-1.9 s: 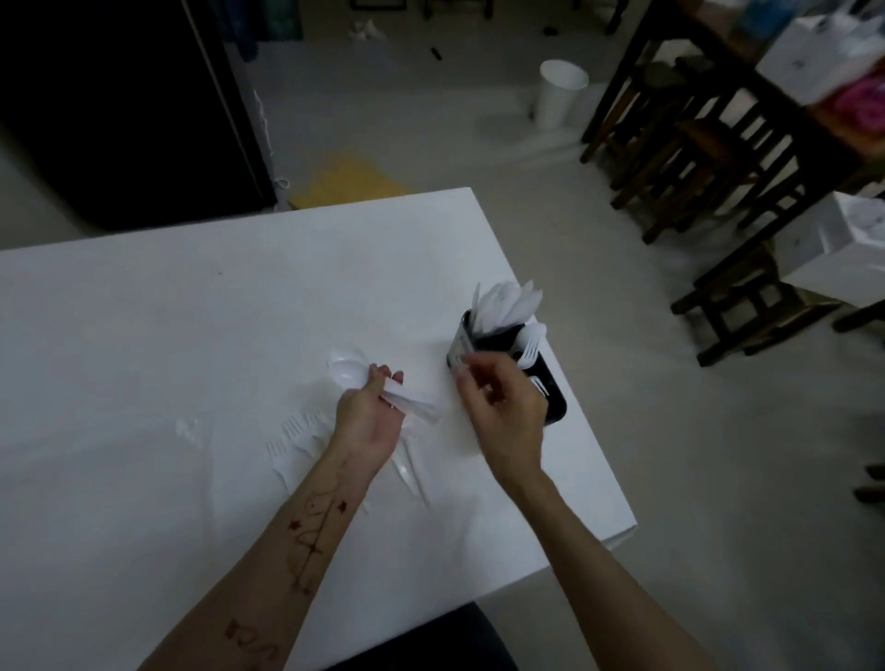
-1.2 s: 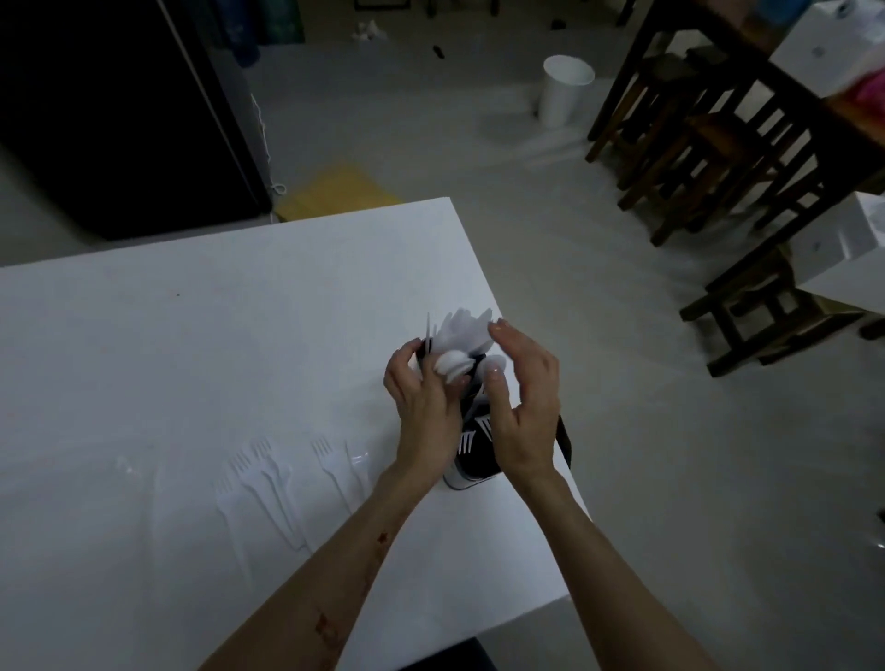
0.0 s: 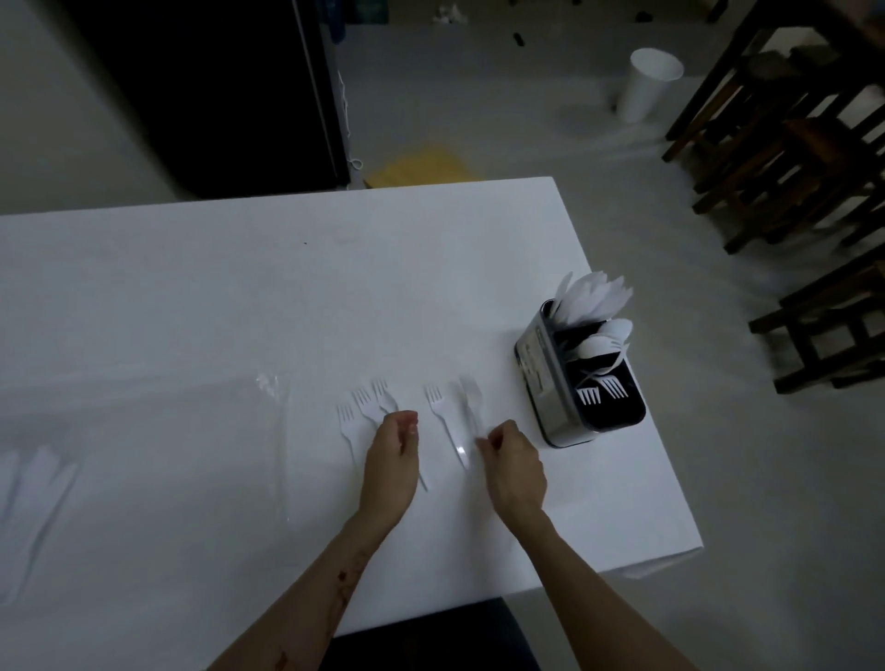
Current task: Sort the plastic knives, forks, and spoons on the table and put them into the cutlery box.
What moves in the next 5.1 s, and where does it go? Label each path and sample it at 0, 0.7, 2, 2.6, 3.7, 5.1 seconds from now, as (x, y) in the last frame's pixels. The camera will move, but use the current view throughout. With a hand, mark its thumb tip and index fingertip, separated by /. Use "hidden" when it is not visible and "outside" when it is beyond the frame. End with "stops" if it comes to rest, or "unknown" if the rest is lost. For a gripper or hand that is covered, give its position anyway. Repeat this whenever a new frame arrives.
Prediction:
bunch of white plastic forks: (380, 415) (385, 432) (388, 430) (375, 434) (334, 446) (308, 463)
white plastic fork: (386, 400) (386, 400) (386, 400) (386, 400) (386, 400) (344, 442)
left hand: (411, 426)/(417, 416) (388, 425)/(398, 429) (407, 424)/(410, 422) (379, 426)/(388, 429) (341, 436)/(347, 435) (310, 445)/(312, 447)
right hand: (482, 437)/(490, 444) (477, 449)/(479, 450) (468, 432)/(473, 442) (455, 442)/(463, 448) (395, 445)/(411, 450) (353, 468)/(371, 467)

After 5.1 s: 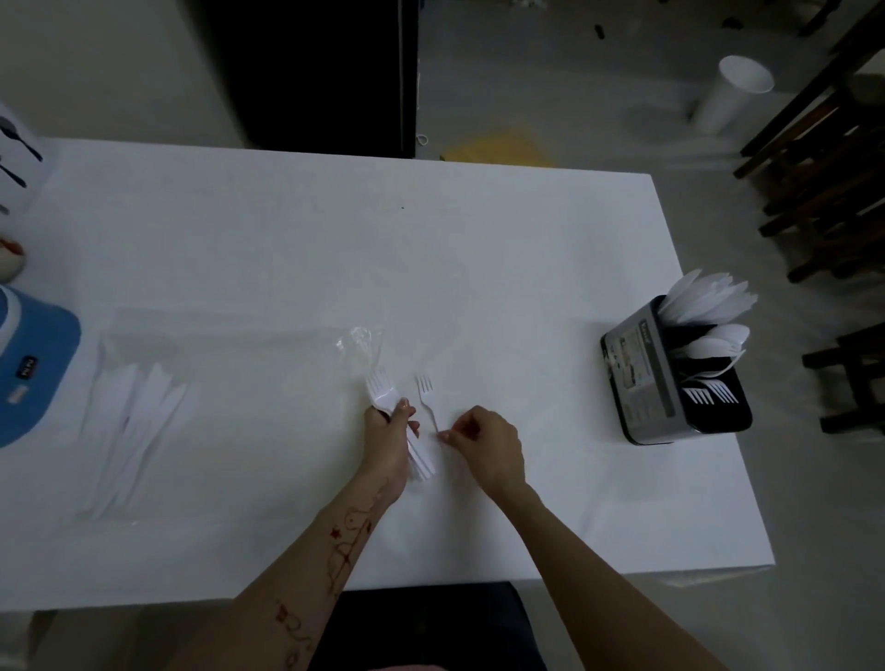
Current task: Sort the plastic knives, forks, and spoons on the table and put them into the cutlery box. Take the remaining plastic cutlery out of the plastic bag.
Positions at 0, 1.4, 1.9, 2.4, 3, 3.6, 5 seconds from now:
bunch of white plastic forks: (396, 419) (629, 334) (709, 356) (715, 362) (721, 370) stops
clear plastic bag: (228, 422) (228, 422) (228, 422) (228, 422) (228, 422) (302, 403) (370, 375)
pile of mixed white plastic cutlery: (129, 433) (129, 433) (129, 433) (129, 433) (129, 433) (129, 433) (456, 397)
left hand: (404, 402)/(402, 404) (649, 315)/(661, 311) (715, 368)/(685, 340) (675, 394)/(683, 356) (344, 447)/(321, 423) (304, 437)/(310, 413) (254, 329)/(259, 330)
right hand: (441, 431)/(456, 432) (729, 368)/(736, 372) (768, 355)/(760, 335) (736, 363)/(712, 331) (406, 432)/(404, 407) (405, 391)/(398, 404) (503, 400)/(498, 400)

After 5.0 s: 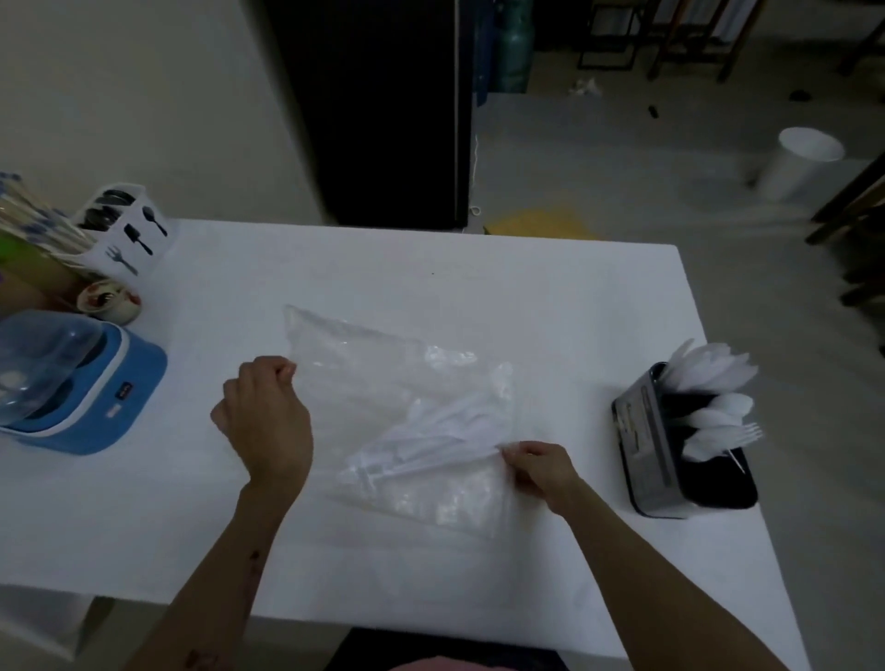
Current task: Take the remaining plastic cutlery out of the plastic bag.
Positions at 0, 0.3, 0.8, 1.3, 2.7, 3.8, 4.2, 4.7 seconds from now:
clear plastic bag: (394, 422) (393, 444) (383, 448) (383, 450) (384, 451) (363, 419) (360, 428) (365, 431)
pile of mixed white plastic cutlery: (429, 440) (433, 434) (433, 434) (433, 434) (433, 434) (480, 449) (472, 452) (524, 460)
left hand: (277, 370)/(283, 372) (374, 417)/(359, 394) (500, 426)/(490, 430) (491, 430)/(487, 441) (391, 428)/(389, 437) (348, 392)/(344, 394) (344, 411)/(349, 411) (340, 406)/(349, 409)
right hand: (503, 454)/(499, 454) (496, 462)/(500, 462) (483, 459)/(501, 462) (494, 463)/(498, 461) (471, 500)/(492, 429) (520, 480)/(518, 462) (483, 498)/(483, 451) (537, 482)/(503, 453)

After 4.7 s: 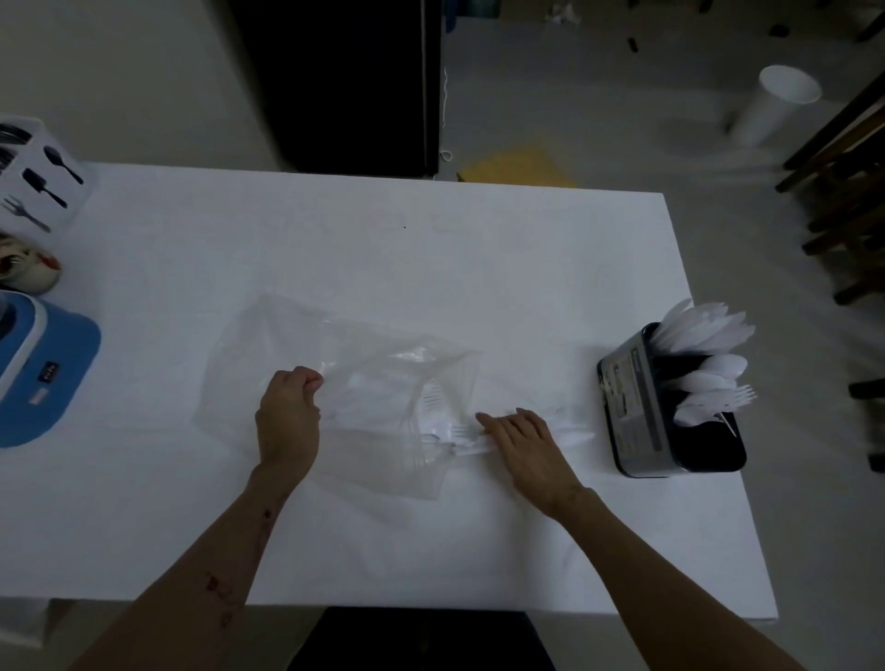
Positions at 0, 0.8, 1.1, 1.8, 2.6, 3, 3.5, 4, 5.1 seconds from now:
clear plastic bag: (339, 398) (334, 401) (336, 398) (325, 399) (307, 356) (306, 384) (310, 386) (302, 392) (288, 394)
pile of mixed white plastic cutlery: (512, 432) (537, 423) (537, 423) (507, 439) (534, 420) (534, 420) (534, 420) (511, 416) (502, 401)
left hand: (308, 381)/(319, 383) (308, 392)/(316, 389) (311, 389)/(319, 389) (298, 393)/(304, 389) (326, 359)/(336, 340) (291, 364)/(303, 358) (285, 364)/(296, 364) (272, 378)/(282, 379) (265, 384)/(274, 384)
right hand: (523, 451)/(488, 422) (434, 457)/(422, 412) (441, 438)/(426, 412) (524, 433)/(504, 404) (430, 432)/(438, 433) (455, 417)/(438, 397) (423, 416)/(412, 393) (463, 397)/(450, 399) (404, 412)/(403, 416)

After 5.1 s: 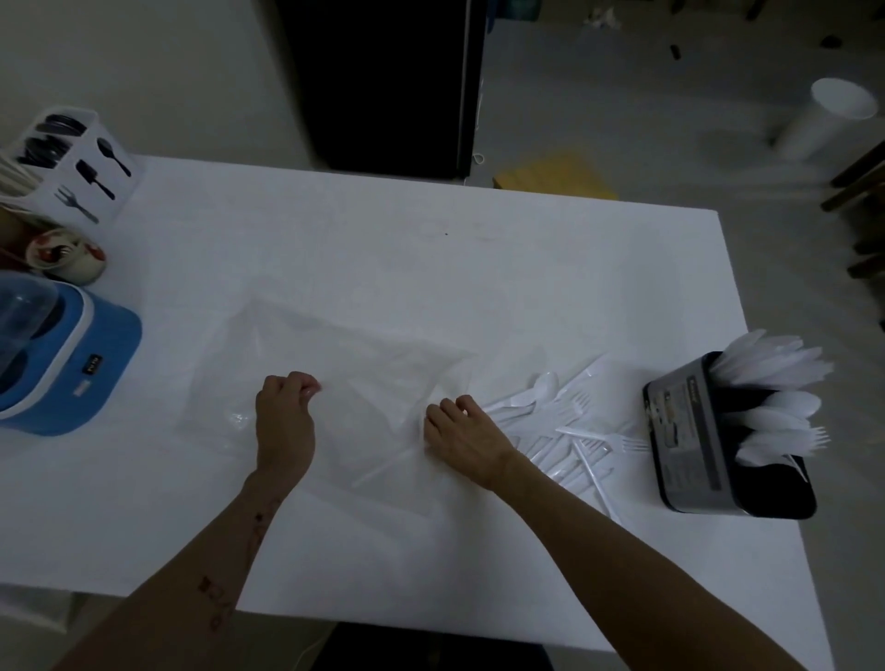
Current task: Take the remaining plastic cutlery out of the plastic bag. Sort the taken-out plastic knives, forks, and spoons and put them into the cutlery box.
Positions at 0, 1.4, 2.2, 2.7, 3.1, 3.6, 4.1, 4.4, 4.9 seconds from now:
clear plastic bag: (326, 401) (315, 405) (313, 404) (289, 403) (285, 389) (285, 396) (261, 370) (270, 385) (270, 385)
pile of mixed white plastic cutlery: (560, 429) (560, 429) (560, 429) (560, 429) (560, 429) (560, 429) (560, 429) (574, 423) (578, 425)
left hand: (305, 390)/(313, 390) (294, 391)/(305, 390) (294, 392)/(302, 391) (273, 394)/(271, 385) (399, 455)/(380, 398) (356, 438)/(357, 400) (395, 412)/(385, 363) (518, 408)/(518, 368) (500, 450)/(499, 413)
right hand: (443, 426)/(441, 430) (424, 465)/(430, 430) (432, 427)/(437, 417) (498, 423)/(497, 405) (398, 428)/(411, 409) (470, 398)/(454, 392) (563, 407)/(574, 392) (558, 461)/(584, 439) (571, 455)/(562, 446)

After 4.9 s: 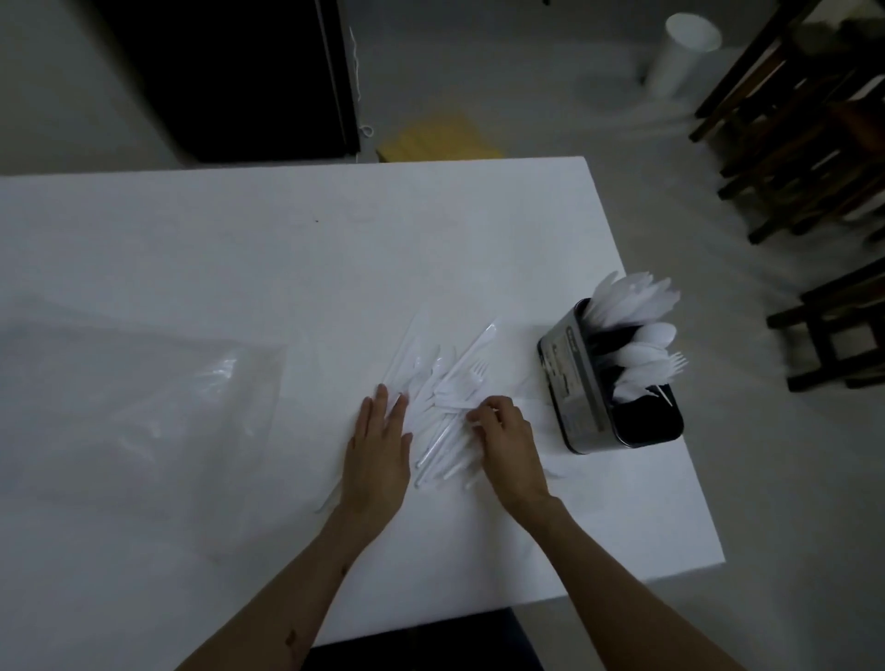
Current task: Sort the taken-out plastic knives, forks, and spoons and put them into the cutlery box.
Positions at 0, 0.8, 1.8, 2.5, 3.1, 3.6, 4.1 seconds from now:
pile of mixed white plastic cutlery: (445, 408) (481, 433) stops
white plastic knife: hidden (438, 393) (405, 453) (417, 455) (419, 456) (419, 452) (428, 446)
white plastic knife: hidden hidden (499, 454) (477, 453) (422, 457) (422, 452) (432, 446)
left hand: (407, 438)/(400, 401) (435, 380)/(452, 396) (417, 432)/(426, 422) (436, 424)/(441, 423) (433, 439)/(441, 432) (433, 427)/(442, 429) (441, 421)/(449, 421)
right hand: (474, 427)/(465, 420) (425, 469)/(418, 460) (496, 444)/(512, 442) (477, 438)/(473, 442) (497, 432)/(511, 447) (486, 438)/(493, 440) (460, 440)/(462, 447)

